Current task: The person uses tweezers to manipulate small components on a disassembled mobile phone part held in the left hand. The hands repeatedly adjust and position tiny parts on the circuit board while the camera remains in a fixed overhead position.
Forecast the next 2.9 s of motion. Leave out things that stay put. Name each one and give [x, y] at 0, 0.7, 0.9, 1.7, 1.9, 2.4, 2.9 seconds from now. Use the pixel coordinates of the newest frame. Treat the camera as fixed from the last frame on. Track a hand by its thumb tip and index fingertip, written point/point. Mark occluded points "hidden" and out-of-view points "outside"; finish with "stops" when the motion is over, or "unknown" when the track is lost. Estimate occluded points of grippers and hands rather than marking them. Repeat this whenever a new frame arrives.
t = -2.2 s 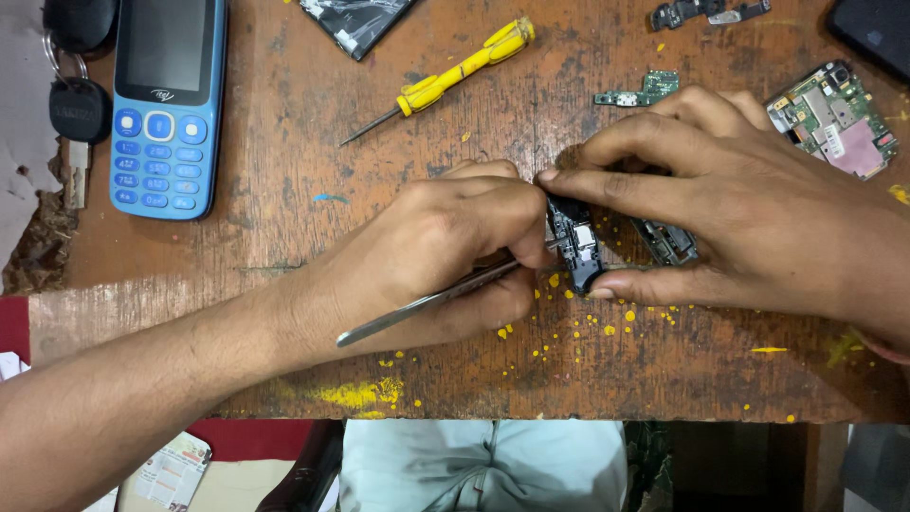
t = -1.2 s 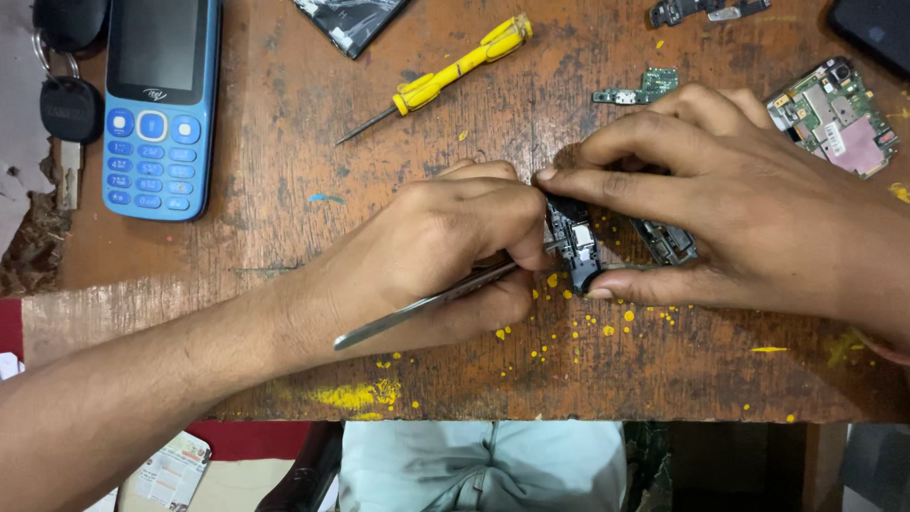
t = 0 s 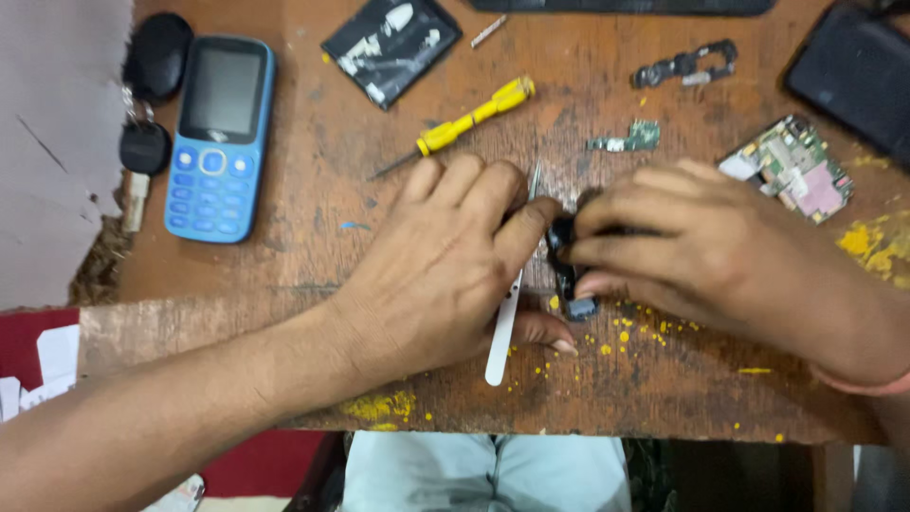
metal tweezers: [513, 277] [522, 300] [524, 299] [523, 297] [516, 302] [512, 296] [510, 286]
black phone speaker module: [570, 270] [579, 292] [579, 293] [562, 284] [562, 286] [583, 302] [587, 299]
left hand: [560, 347]/[546, 213] [567, 342]/[542, 247] [562, 338]/[541, 244] [564, 338]/[556, 256] [561, 325]/[571, 257] [551, 303]/[562, 256] [556, 324]/[570, 253]
right hand: [588, 302]/[570, 255] [610, 298]/[579, 274] [620, 305]/[581, 271] [616, 329]/[594, 282] [627, 334]/[585, 286] [629, 317]/[591, 272] [642, 319]/[598, 284]

